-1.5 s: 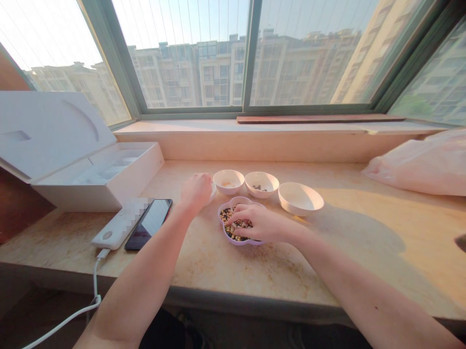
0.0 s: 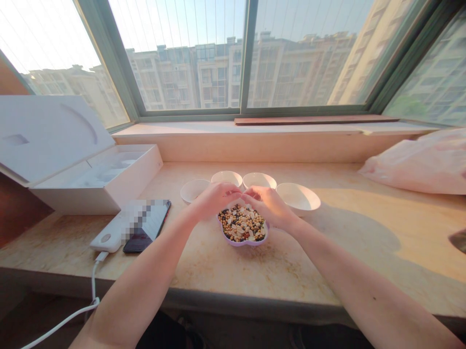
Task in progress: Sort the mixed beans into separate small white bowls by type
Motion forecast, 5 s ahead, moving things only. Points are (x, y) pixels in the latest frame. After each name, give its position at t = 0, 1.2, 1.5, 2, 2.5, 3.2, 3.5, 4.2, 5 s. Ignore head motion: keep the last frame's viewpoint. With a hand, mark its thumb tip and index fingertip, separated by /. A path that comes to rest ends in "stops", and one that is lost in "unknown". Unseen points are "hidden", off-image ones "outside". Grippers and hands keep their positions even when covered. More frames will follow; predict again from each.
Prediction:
reddish bean: (241, 195) (202, 199) hidden hidden hidden hidden hidden hidden hidden
small dark bean: hidden hidden hidden (233, 218) (248, 191) (258, 182) hidden hidden hidden
small dark bean: hidden hidden hidden hidden hidden hidden (248, 209) (243, 194) (257, 185)
left hand: (240, 195)/(243, 200) (201, 195)/(199, 192) (204, 185)/(205, 190) (207, 185)/(208, 190) (227, 195)/(231, 201) (235, 212)/(243, 218) (236, 212)/(247, 218) (243, 198)/(254, 184) (241, 214)/(252, 212)
right hand: (240, 196)/(243, 203) (242, 218)/(229, 218) (238, 222)/(230, 226) (239, 218)/(230, 223) (250, 191)/(247, 193) (260, 185)/(257, 183) (260, 185)/(256, 184) (246, 198)/(244, 204) (259, 186)/(256, 186)

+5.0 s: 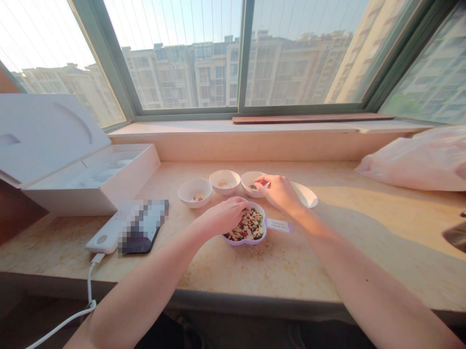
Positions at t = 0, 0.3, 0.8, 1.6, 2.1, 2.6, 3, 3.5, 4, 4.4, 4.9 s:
small dark bean: hidden hidden (244, 215) (246, 191) (242, 193) (258, 180) hidden hidden hidden hidden hidden
left hand: (239, 213)/(250, 211) (237, 212)/(246, 216) (239, 216)/(242, 221) (243, 196)/(245, 198) (240, 197)/(243, 191) unknown
right hand: (257, 184)/(254, 185) (259, 183)/(256, 182) (259, 184)/(257, 182) (251, 191)/(244, 189) (244, 192)/(247, 200) (260, 181)/(258, 184) (260, 182)/(257, 182) (258, 185)/(253, 183) (247, 212)/(239, 217) (227, 218)/(217, 218) (223, 220)/(218, 223)

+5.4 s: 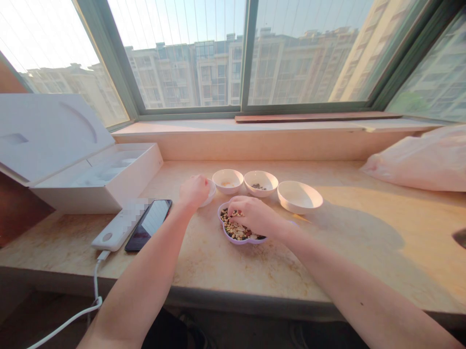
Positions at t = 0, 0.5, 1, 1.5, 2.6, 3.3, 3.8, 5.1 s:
small dark bean: (229, 218) (249, 189) (264, 177) hidden hidden hidden hidden hidden
small dark bean: hidden hidden hidden hidden (252, 208) (246, 195) (259, 183) hidden
left hand: (204, 185)/(205, 188) (225, 190)/(231, 194) (234, 212)/(240, 219) (236, 212)/(245, 218) (251, 208)/(255, 205) (248, 199)/(251, 190) (247, 216)/(253, 217) (207, 184)/(210, 185)
right hand: (232, 218)/(228, 221) (250, 187)/(254, 194) (265, 180)/(261, 180) (266, 180)/(261, 181) (269, 177)/(264, 175) (245, 197)/(250, 206) (261, 183)/(261, 185) (244, 221)/(239, 220)

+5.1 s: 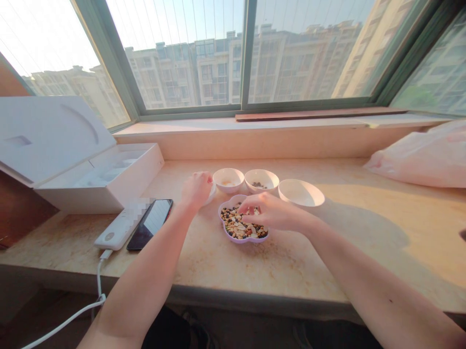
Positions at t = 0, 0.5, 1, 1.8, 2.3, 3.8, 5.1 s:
pale speckled bean: hidden hidden hidden (247, 189) (215, 179) hidden hidden
left hand: (207, 183)/(210, 184) (205, 187)/(207, 190) (207, 186)/(208, 190) (243, 190)/(251, 188) (213, 177)/(214, 183) (203, 185)/(205, 187) (248, 194)/(251, 193)

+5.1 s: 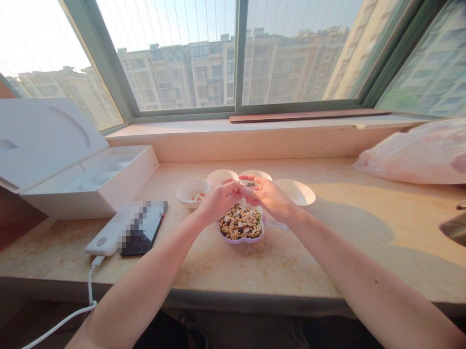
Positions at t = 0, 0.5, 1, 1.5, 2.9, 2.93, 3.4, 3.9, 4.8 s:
small yellow bean: hidden hidden hidden hidden (241, 202) (241, 202) (223, 179) hidden hidden
left hand: (242, 195)/(245, 194) (223, 179)/(224, 187) (222, 185)/(225, 186) (228, 195)/(226, 203) (239, 209)/(239, 213) (237, 204)/(237, 209) (220, 181)/(221, 186) (222, 182)/(223, 188) (226, 186)/(229, 190)
right hand: (238, 187)/(237, 179) (241, 216)/(239, 220) (242, 220)/(236, 226) (237, 209)/(234, 211) (256, 182)/(254, 182) (256, 182)/(254, 182) (245, 213)/(239, 218) (241, 219)/(235, 225) (238, 214)/(231, 216)

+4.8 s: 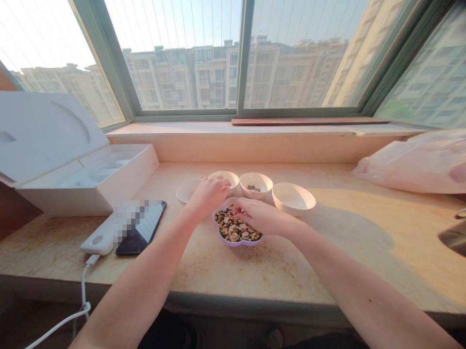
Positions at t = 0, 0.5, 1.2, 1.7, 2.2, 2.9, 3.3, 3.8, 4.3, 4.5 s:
small yellow bean: hidden hidden hidden (242, 215) (234, 187) (226, 179) hidden hidden hidden hidden
left hand: (227, 188)/(230, 192) (224, 189)/(232, 187) (233, 216)/(236, 226) (234, 215)/(240, 224) (230, 192)/(236, 194) (222, 183)/(229, 180) (225, 184)/(230, 183) (225, 187)/(230, 185) (237, 192)/(247, 189) (243, 195)/(249, 191)
right hand: (238, 216)/(231, 218) (236, 216)/(234, 217) (259, 180)/(255, 180) (262, 181)/(256, 181) (258, 184)/(254, 183) (247, 219)/(239, 222) unknown

